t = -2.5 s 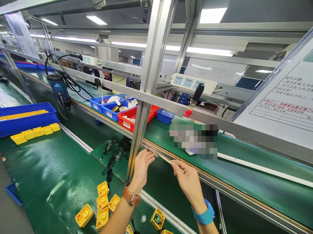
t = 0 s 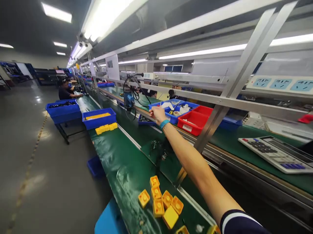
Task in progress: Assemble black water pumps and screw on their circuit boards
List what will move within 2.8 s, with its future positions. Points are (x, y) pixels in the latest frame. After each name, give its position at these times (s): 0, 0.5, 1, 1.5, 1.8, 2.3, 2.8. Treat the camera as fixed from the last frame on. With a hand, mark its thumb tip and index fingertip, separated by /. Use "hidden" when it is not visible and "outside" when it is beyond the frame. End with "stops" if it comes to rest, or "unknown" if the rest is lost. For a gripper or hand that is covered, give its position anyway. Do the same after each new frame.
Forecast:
right hand: (151, 105)/(150, 108) outside unknown

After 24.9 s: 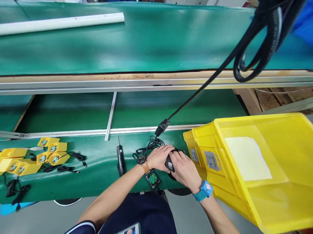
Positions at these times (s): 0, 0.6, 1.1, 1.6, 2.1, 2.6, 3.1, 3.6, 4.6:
black water pump motor body: (169, 159) (176, 164) (165, 167) (157, 179) (119, 187) (108, 185) (106, 183) (109, 184) (107, 178)
black round pump end cover: (172, 163) (184, 172) (191, 175) (192, 178) (136, 204) (98, 209) (104, 201) (111, 175) (109, 172)
left hand: (170, 173)/(176, 150) (175, 175)/(174, 152) (172, 172)/(162, 157) (163, 182)/(151, 167) (130, 185)/(113, 178) (111, 185)/(103, 181) (108, 190)/(108, 192) (115, 189)/(108, 193) (114, 184)/(110, 188)
right hand: (173, 166)/(168, 155) (193, 162)/(180, 160) (203, 182)/(184, 166) (208, 191)/(181, 179) (136, 227)/(145, 199) (92, 222)/(99, 198) (102, 198)/(104, 194) (103, 179)/(113, 163) (104, 176)/(110, 162)

